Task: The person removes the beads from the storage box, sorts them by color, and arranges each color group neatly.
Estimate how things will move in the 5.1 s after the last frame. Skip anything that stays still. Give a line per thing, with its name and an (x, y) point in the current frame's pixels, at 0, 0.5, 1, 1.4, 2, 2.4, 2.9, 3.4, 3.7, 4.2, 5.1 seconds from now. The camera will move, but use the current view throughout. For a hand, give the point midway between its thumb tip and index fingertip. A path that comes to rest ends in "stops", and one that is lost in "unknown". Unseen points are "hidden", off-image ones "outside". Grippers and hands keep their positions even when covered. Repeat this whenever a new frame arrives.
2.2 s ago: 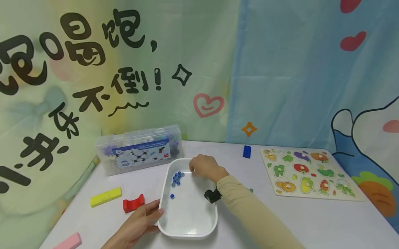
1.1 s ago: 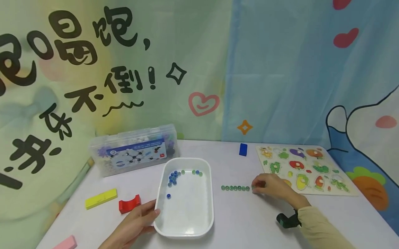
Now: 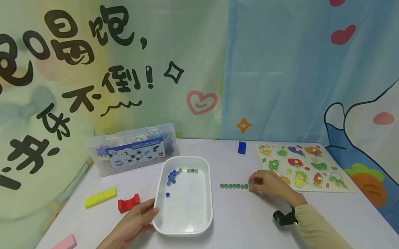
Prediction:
green glass bead: (188, 170) (188, 170) (188, 170) (183, 170) (178, 171) (175, 171) (233, 165) (254, 185) stops
right hand: (252, 183) (229, 161) (191, 168) (186, 174) (182, 176) (184, 171) (239, 166) (257, 185) (257, 186) (256, 186) (240, 166)

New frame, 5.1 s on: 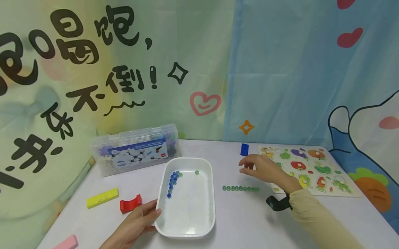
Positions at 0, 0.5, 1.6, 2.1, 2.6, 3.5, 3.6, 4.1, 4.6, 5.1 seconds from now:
green glass bead: (180, 174) (180, 174) (180, 175) (213, 165) (260, 182) (261, 190) stops
right hand: (243, 169) (190, 170) (186, 175) (217, 167) (262, 181) (262, 189) (262, 189) (261, 189) (262, 189) (242, 166)

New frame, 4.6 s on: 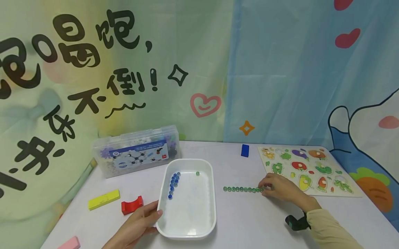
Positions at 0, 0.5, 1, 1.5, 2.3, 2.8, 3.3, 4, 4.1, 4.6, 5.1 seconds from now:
green glass bead: (198, 174) (198, 174) (198, 174) hidden hidden (209, 167) (265, 184) (266, 190) stops
right hand: (262, 189) (242, 167) (200, 168) (204, 172) (201, 170) (214, 167) (267, 183) (268, 191) (268, 191) (267, 190) (251, 176)

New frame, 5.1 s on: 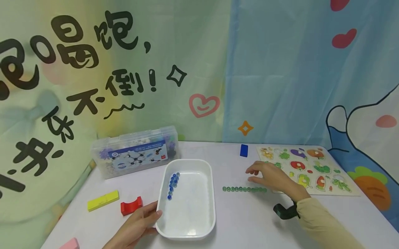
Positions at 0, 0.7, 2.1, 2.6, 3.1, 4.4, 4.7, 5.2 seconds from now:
light blue glass bead: hidden hidden (176, 185) (218, 187) (229, 208) hidden hidden hidden
right hand: (250, 175) (177, 187) (181, 186) (220, 187) (230, 207) (193, 186) (177, 193) (177, 200)

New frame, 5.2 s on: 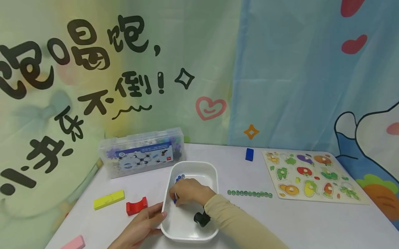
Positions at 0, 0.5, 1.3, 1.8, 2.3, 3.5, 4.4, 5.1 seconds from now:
dark blue glass bead: (175, 201) (175, 197) (231, 196) (237, 211) (237, 211) hidden hidden (237, 209)
light blue glass bead: hidden hidden hidden hidden hidden hidden (183, 183) (227, 180)
right hand: (181, 202) (183, 196) (234, 195) (240, 209) (239, 211) (188, 184) (186, 186) (230, 181)

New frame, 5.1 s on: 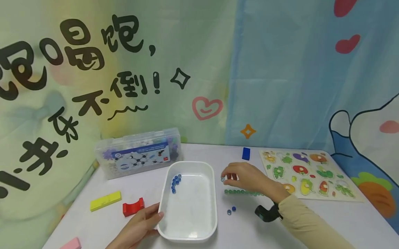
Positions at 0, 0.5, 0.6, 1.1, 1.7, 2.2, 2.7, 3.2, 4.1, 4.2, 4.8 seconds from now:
light blue glass bead: (223, 179) (236, 203) (236, 204) (237, 210) stops
blue glass bead: hidden hidden hidden hidden hidden hidden hidden (173, 192) (185, 182) (194, 179) (237, 198)
right hand: (226, 181) (239, 202) (238, 204) (239, 208) (239, 208) (227, 185) (186, 179) (180, 192) (191, 182) (199, 180) (240, 197)

